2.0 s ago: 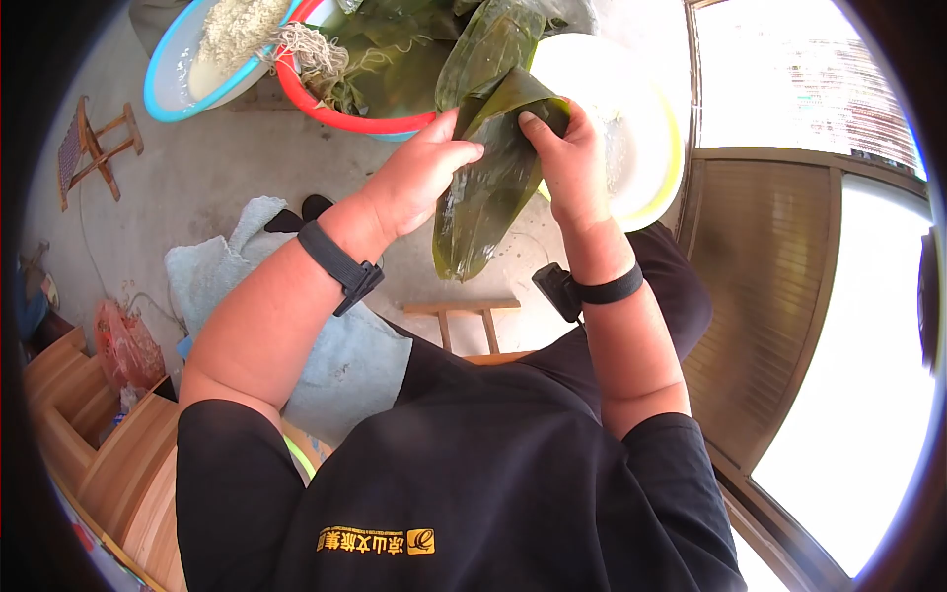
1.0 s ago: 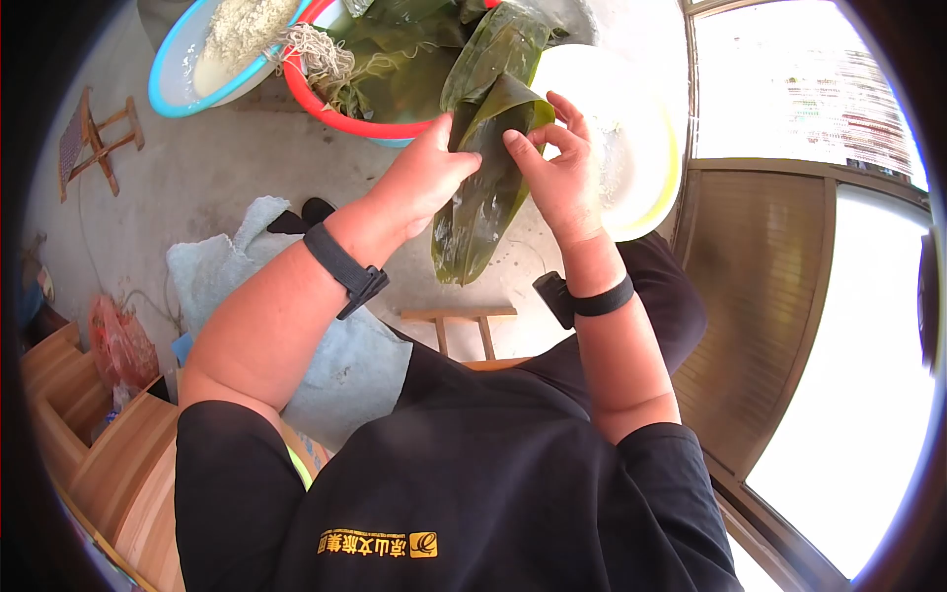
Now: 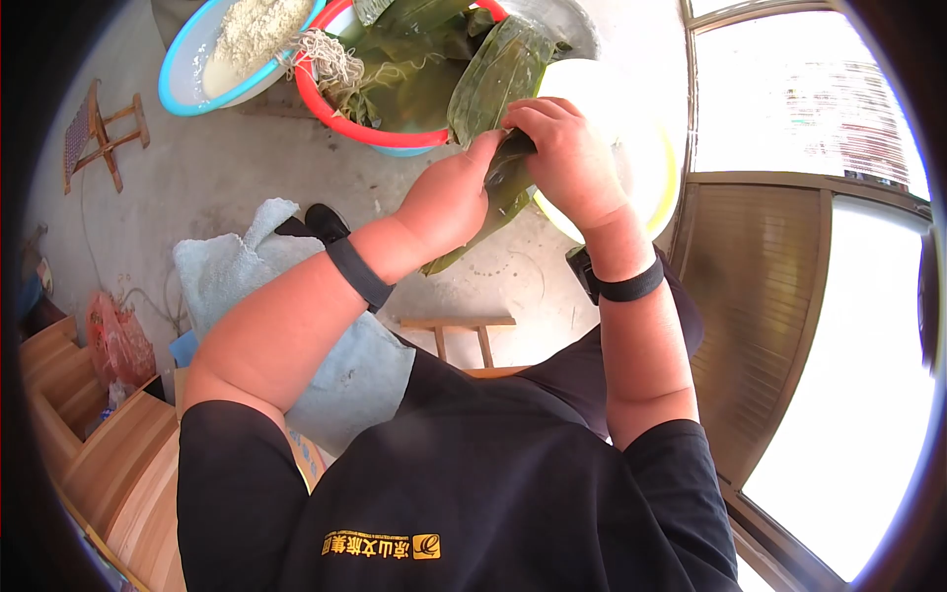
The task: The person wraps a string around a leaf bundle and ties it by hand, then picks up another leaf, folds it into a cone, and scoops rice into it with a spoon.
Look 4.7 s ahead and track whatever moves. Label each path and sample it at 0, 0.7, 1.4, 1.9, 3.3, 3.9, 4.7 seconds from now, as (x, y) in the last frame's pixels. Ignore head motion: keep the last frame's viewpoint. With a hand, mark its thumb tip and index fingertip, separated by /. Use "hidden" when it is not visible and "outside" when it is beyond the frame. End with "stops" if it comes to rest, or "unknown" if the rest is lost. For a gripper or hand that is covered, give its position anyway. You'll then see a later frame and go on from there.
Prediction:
green bamboo leaf wrapper: (500, 189) (514, 191) (549, 149) (551, 148) (549, 177) (535, 166) (541, 171)
small yellow spoon: hidden hidden hidden (601, 166) (587, 128) (560, 181) (607, 159)
left hand: (474, 186)/(496, 141) (504, 180)/(520, 145) (541, 142)/(546, 112) (545, 138)/(548, 110) (543, 162)/(552, 139) (523, 150)/(530, 125) (534, 153)/(543, 129)
right hand: (537, 141)/(511, 120) (568, 144)/(577, 101) (601, 179)/(595, 179) (619, 184)/(609, 177) (617, 157)/(607, 139) (578, 193)/(567, 190) (625, 176)/(610, 170)

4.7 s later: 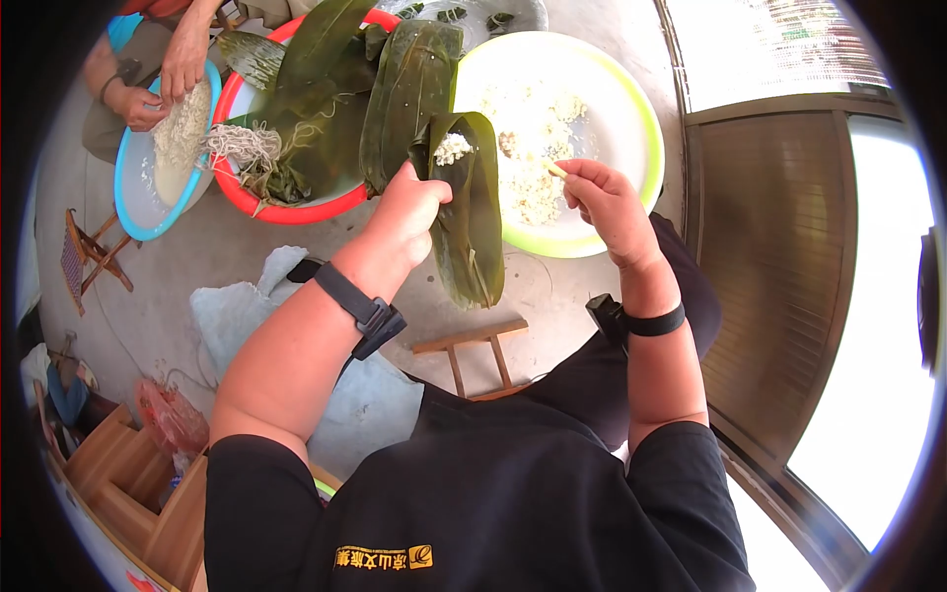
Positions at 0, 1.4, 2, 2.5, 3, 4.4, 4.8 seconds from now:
small yellow spoon: (545, 164) (528, 154) (494, 171) (507, 151) (536, 162) (523, 153) (497, 174)
left hand: (450, 192)/(458, 153) (431, 195)/(441, 157) (425, 194)/(431, 155) (443, 192)/(453, 152) (431, 195)/(437, 154) (435, 192)/(441, 153) (430, 189)/(434, 147)
right hand: (570, 180)/(553, 174) (558, 173)/(548, 160) (507, 184)/(494, 176) (539, 178)/(523, 162) (560, 180)/(553, 170) (557, 176)/(546, 163) (515, 189)/(505, 176)

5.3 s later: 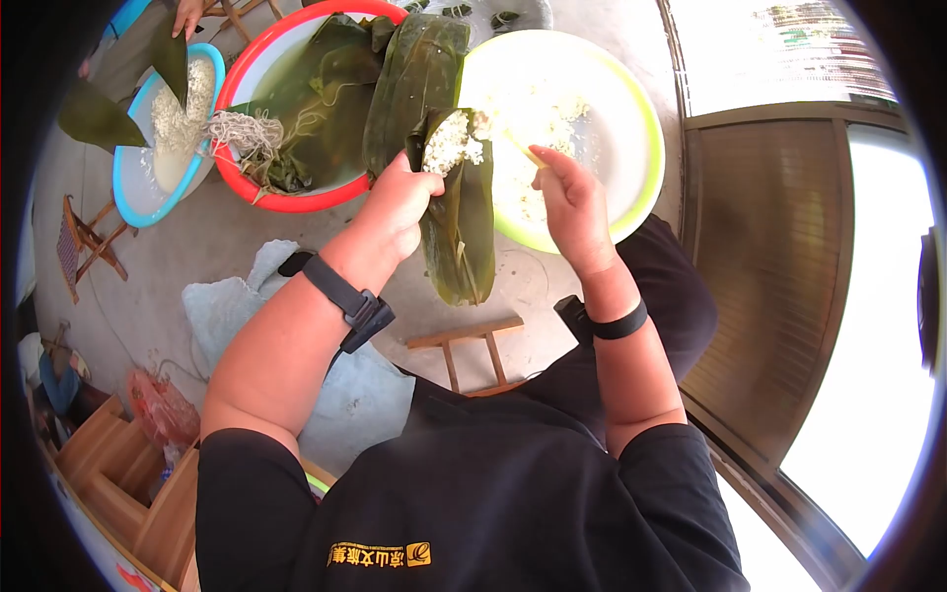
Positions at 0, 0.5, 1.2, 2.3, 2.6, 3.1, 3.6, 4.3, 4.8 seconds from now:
green bamboo leaf wrapper: (459, 204) (459, 209) (453, 205) (463, 219) (464, 225) (505, 193) (550, 168) (546, 172) (541, 167)
small yellow spoon: (515, 142) (498, 147) (533, 172) hidden hidden hidden hidden hidden hidden
left hand: (444, 184)/(453, 145) (445, 190)/(459, 152) (435, 186)/(446, 145) (444, 205)/(467, 155) (454, 215)/(473, 159) (494, 186)/(498, 122) (538, 166)/(532, 111) (541, 111)/(543, 109) (507, 85)/(544, 95)
right hand: (546, 176)/(534, 148) (542, 175)/(522, 157) (557, 186)/(549, 175) (536, 152)/(522, 140) (509, 156)/(497, 137) (563, 122)/(547, 106) (590, 128)/(571, 124) (559, 150)/(559, 106) (551, 153)/(545, 99)

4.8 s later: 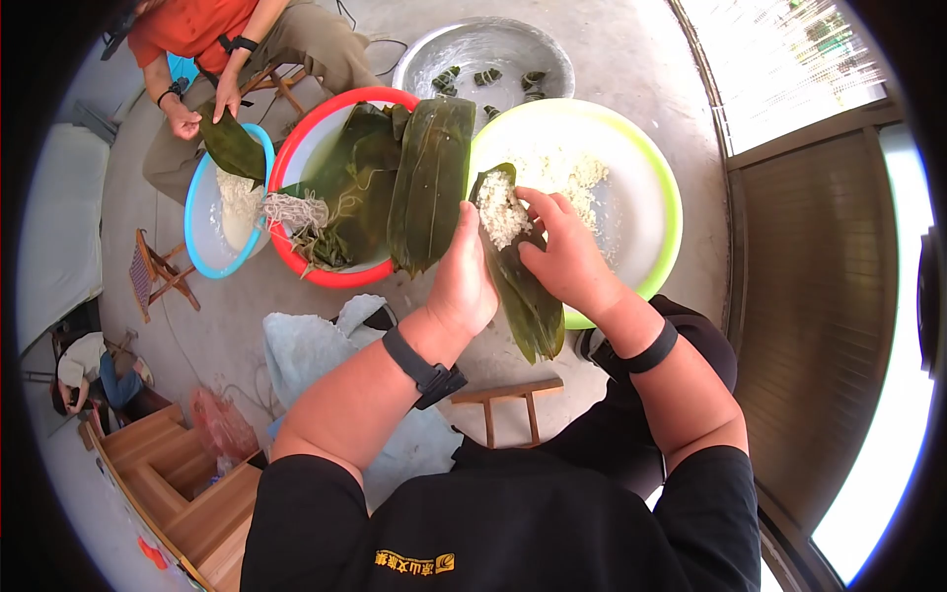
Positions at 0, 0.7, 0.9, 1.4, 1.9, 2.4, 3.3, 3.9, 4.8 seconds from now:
green bamboo leaf wrapper: (515, 262) (513, 254) (525, 257) (515, 267) (514, 272) (502, 271) (511, 241) (510, 233) (620, 232)
left hand: (465, 195)/(515, 190) (449, 194)/(500, 183) (448, 199)/(484, 189) (453, 200)/(485, 195) (452, 197)/(481, 190) (443, 187)/(475, 179) (453, 193)/(475, 180) (462, 196)/(482, 189) (448, 198)/(488, 212)
right hand: (530, 245)/(520, 192) (520, 251)/(516, 188) (524, 251)/(525, 191) (513, 270)/(511, 202) (509, 275)/(510, 208) (516, 248)/(512, 208) (526, 274)/(528, 259) (536, 270)/(537, 258) (657, 263)/(659, 261)

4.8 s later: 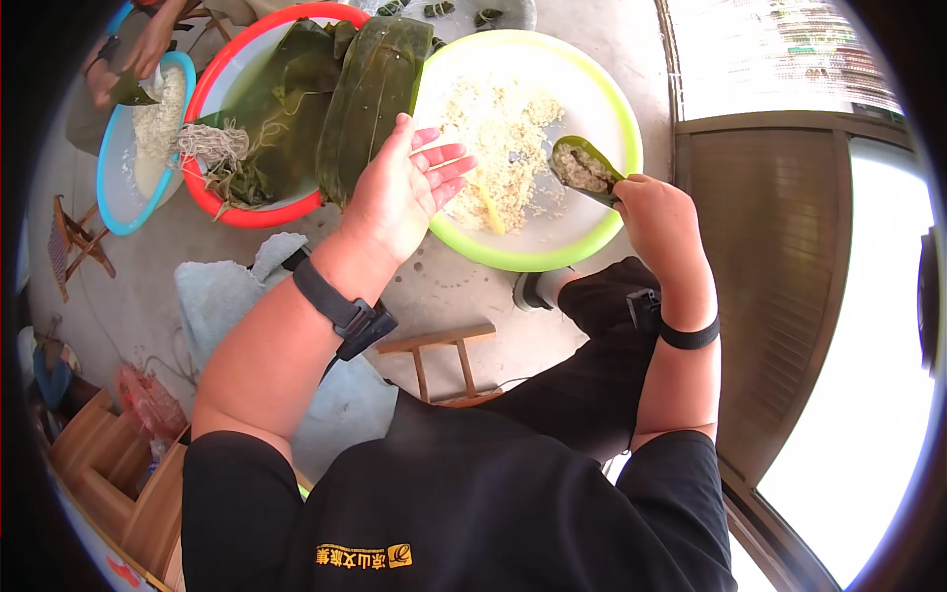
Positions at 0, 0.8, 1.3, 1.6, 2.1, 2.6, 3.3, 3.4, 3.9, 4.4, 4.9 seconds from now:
green bamboo leaf wrapper: (587, 172) (550, 104) (494, 110) (456, 130) (458, 160) (453, 181) (457, 199) (451, 202) (477, 140) (492, 96) (498, 95)
left hand: (404, 110)/(444, 134) (436, 125)/(462, 121) (423, 108)/(453, 101) (407, 102)/(453, 93) (395, 96)/(439, 85) (389, 96)/(440, 84) (372, 93)/(437, 82) (371, 92)/(437, 82) (384, 96)/(437, 90) (414, 92)/(456, 87) (440, 102)/(458, 96)
right hand: (625, 208)/(627, 206) (571, 162)/(575, 149) (508, 169)/(512, 164) (480, 188)/(485, 185) (462, 204)/(460, 192) (488, 213)/(451, 189) (475, 219)/(453, 188) (468, 233)/(446, 206) (473, 169)/(470, 151) (500, 110)/(494, 83) (510, 101)/(500, 82)

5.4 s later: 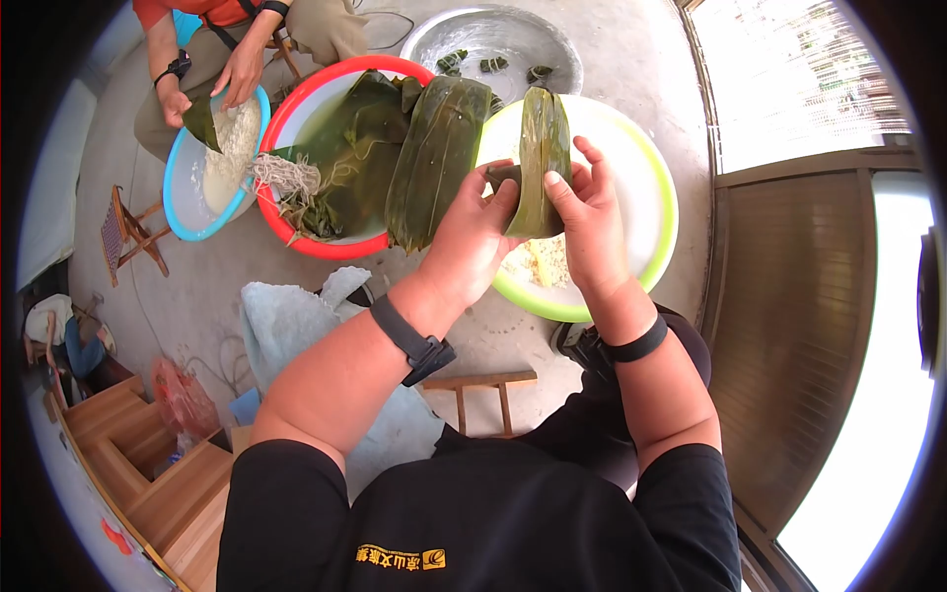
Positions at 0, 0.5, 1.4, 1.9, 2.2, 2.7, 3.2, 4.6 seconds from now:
green bamboo leaf wrapper: (537, 175) (525, 186) (536, 182) (542, 187) (549, 197) (556, 198) (560, 205) (559, 211)
left hand: (508, 173)/(518, 167) (509, 175)/(510, 162) (539, 197)/(512, 151) (541, 207)/(515, 155) (542, 221)/(517, 154) (542, 221)/(515, 174) (552, 244)/(529, 187) (543, 235)/(545, 180)
right hand: (550, 173)/(556, 152) (540, 179)/(541, 172) (551, 186)/(533, 165) (541, 187)/(526, 173) (532, 192)/(532, 173) (546, 182)/(546, 170) (549, 192)/(553, 177) (580, 179)/(556, 184)

